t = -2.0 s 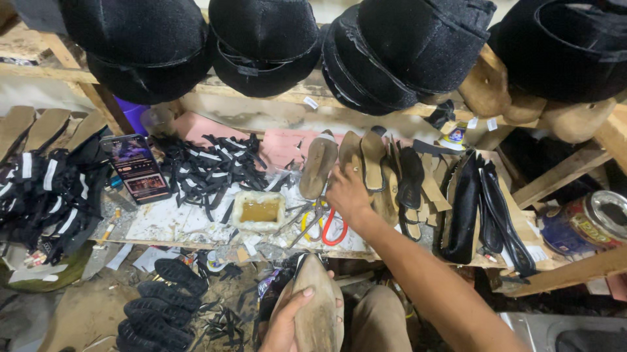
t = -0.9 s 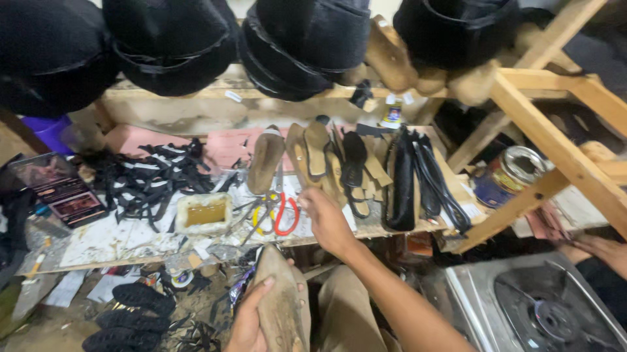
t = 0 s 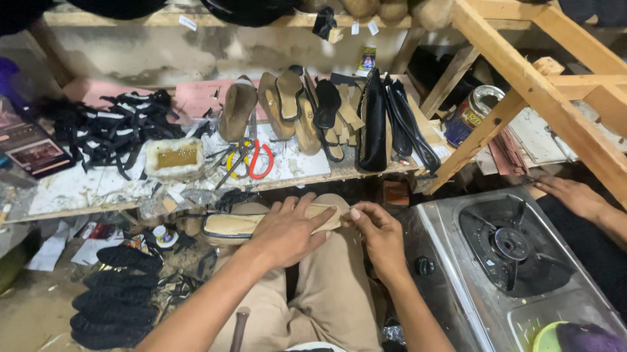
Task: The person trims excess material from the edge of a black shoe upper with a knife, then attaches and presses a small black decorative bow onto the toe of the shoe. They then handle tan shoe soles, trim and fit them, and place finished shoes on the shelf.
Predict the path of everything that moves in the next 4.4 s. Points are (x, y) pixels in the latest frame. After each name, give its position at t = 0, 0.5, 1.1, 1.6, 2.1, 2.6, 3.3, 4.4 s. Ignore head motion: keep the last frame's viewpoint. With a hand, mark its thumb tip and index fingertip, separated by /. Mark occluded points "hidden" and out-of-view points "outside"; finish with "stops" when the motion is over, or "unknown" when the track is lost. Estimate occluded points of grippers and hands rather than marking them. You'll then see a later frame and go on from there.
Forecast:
wooden shoe last with tan insole: (274, 223) (270, 243) (278, 238) (273, 238) (273, 238) (273, 239) (276, 235) (294, 243)
cobbler's hammer: (239, 330) hidden hidden (346, 294) (382, 234) (343, 249) (372, 240) (322, 310)
left hand: (326, 242)/(334, 208) (328, 254)/(314, 207) (325, 256)/(312, 212) (324, 249)/(312, 211) (325, 250)/(311, 212) (324, 253)/(311, 214) (326, 248)/(312, 213) (346, 262)/(335, 226)
right hand: (355, 214)/(352, 212) (334, 229)/(333, 226) (324, 276)/(323, 262) (363, 313)/(355, 286) (380, 262)/(387, 234) (356, 257)/(358, 242) (366, 264)/(372, 239) (353, 247)/(353, 236)

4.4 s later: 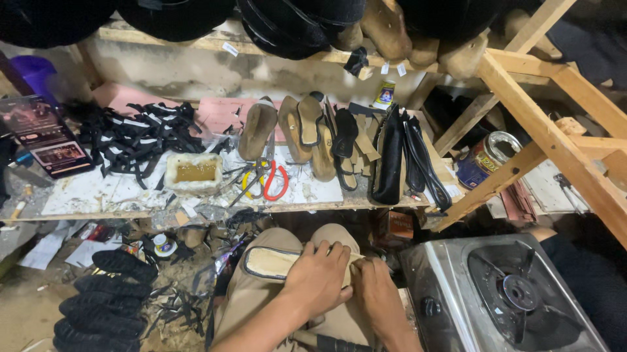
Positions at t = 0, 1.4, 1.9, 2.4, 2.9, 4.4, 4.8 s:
wooden shoe last with tan insole: (299, 266) (326, 286) (317, 268) (300, 268) (299, 267) (294, 261) (295, 261)
cobbler's hammer: (328, 343) (328, 343) (328, 343) (328, 343) (328, 343) (424, 296) (423, 298)
left hand: (350, 292)/(341, 253) (364, 303)/(355, 268) (364, 292)/(349, 256) (347, 293)/(342, 251) (345, 294)/(342, 251) (340, 289)/(340, 252) (341, 289)/(341, 252)
right hand: (358, 276)/(359, 265) (293, 172)/(293, 168) (368, 217)/(366, 208) (371, 281)/(365, 272) (357, 275)/(358, 272) (385, 314)/(396, 287) (387, 314)/(401, 288)

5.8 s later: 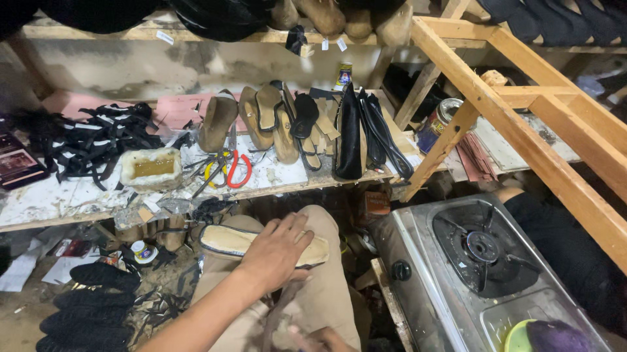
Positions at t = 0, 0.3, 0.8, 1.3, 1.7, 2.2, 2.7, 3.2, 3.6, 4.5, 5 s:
wooden shoe last with tan insole: (265, 246) (273, 220) (267, 244) (205, 263) (199, 264) (198, 262) (215, 254) (252, 245) (266, 249) (248, 252) (249, 259)
cobbler's hammer: (282, 321) (255, 325) (246, 338) hidden hidden hidden hidden hidden hidden hidden hidden
scissors with red and yellow handles: (230, 158) (230, 158) (230, 158) (230, 158) (234, 168) (253, 162) (289, 154) (316, 251) (304, 255) (289, 248) (291, 253)
left hand: (307, 277)/(314, 228) (285, 241)/(284, 198) (227, 204)/(285, 205) (181, 226)/(195, 217) (188, 245)/(190, 229) (188, 232)/(185, 214) (208, 211)/(204, 202) (245, 200)/(249, 192) (264, 208)/(271, 200) (246, 220)/(257, 210) (249, 228)/(257, 217)
right hand: (300, 348)/(299, 315) (293, 331)/(301, 288) (281, 322)/(296, 256) (258, 283)/(249, 253) (239, 181)/(251, 164) (267, 161)/(267, 143) (290, 159)/(291, 157) (316, 280)/(315, 250) (298, 291)/(307, 244) (295, 281)/(297, 235) (296, 277)/(295, 250)

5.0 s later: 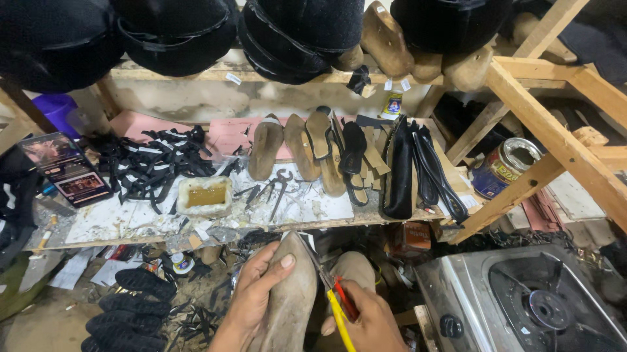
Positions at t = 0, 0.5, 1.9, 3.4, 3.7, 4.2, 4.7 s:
wooden shoe last with tan insole: (289, 293) (290, 302) (201, 234) (254, 251) (280, 274) (342, 292) (559, 300)
scissors with red and yellow handles: (331, 291) (333, 286) (323, 292) (311, 206) (298, 188) stops
left hand: (291, 262)/(298, 249) (297, 269)/(304, 258) (262, 268)/(251, 240) (281, 302)/(270, 264) (286, 329)/(283, 282) (329, 257)/(309, 215) (313, 250)/(314, 233)
right hand: (332, 314)/(333, 285) (338, 306)/(332, 288) (328, 321)/(321, 289) (313, 220)/(326, 204) (299, 235)/(293, 199) (395, 331)/(378, 307) (557, 322)/(537, 305)

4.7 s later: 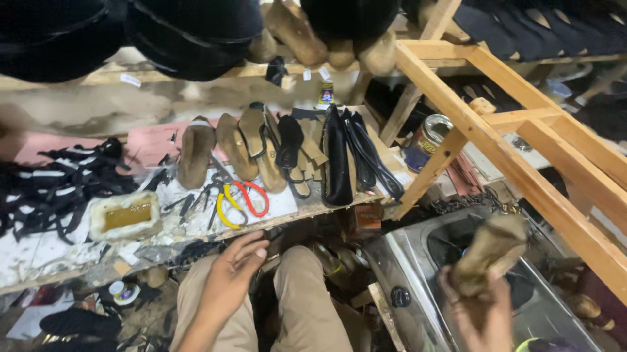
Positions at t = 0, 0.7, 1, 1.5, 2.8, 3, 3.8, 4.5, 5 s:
wooden shoe last with tan insole: (488, 256) (514, 259) (503, 268) (389, 265) (267, 280) (264, 290) stops
black fabric shoe upper: (54, 22) (54, 22) (54, 22) (54, 22) (54, 22) (54, 22) (54, 22) outside outside
left hand: (264, 253)/(263, 235) (263, 256)/(266, 243) (253, 240)/(255, 226) (317, 316)/(317, 262) (223, 304)/(215, 266) (223, 320)/(217, 277) (9, 177)/outside outside outside
right hand: (489, 275)/(473, 263) (520, 259)/(512, 253) (527, 269)/(507, 257) (376, 298)/(365, 273) (315, 287)/(318, 263) (313, 306)/(317, 269) (289, 251)/(282, 211) outside outside

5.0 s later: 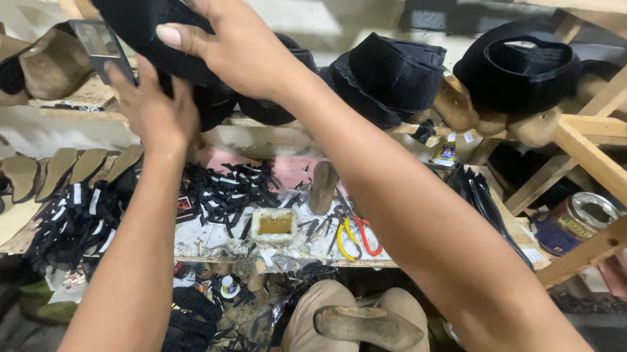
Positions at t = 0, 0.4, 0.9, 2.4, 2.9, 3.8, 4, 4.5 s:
black fabric shoe upper: (167, 34) (214, 103) (389, 275) outside (398, 321) (364, 327) (366, 330) (381, 336)
left hand: (178, 78)/(144, 49) (182, 83)/(189, 61) (364, 219)/(375, 213) (381, 264)/(385, 257) (409, 288)/(421, 271) (303, 310)/(305, 301) (314, 319)/(309, 304) (336, 346)/(324, 312)
right hand: (154, 31)/outside (332, 198)/(312, 186) outside/(463, 339) outside (474, 343)/(490, 304) (418, 320)/(409, 322) (422, 328)/(412, 326) (453, 332)/(443, 338)

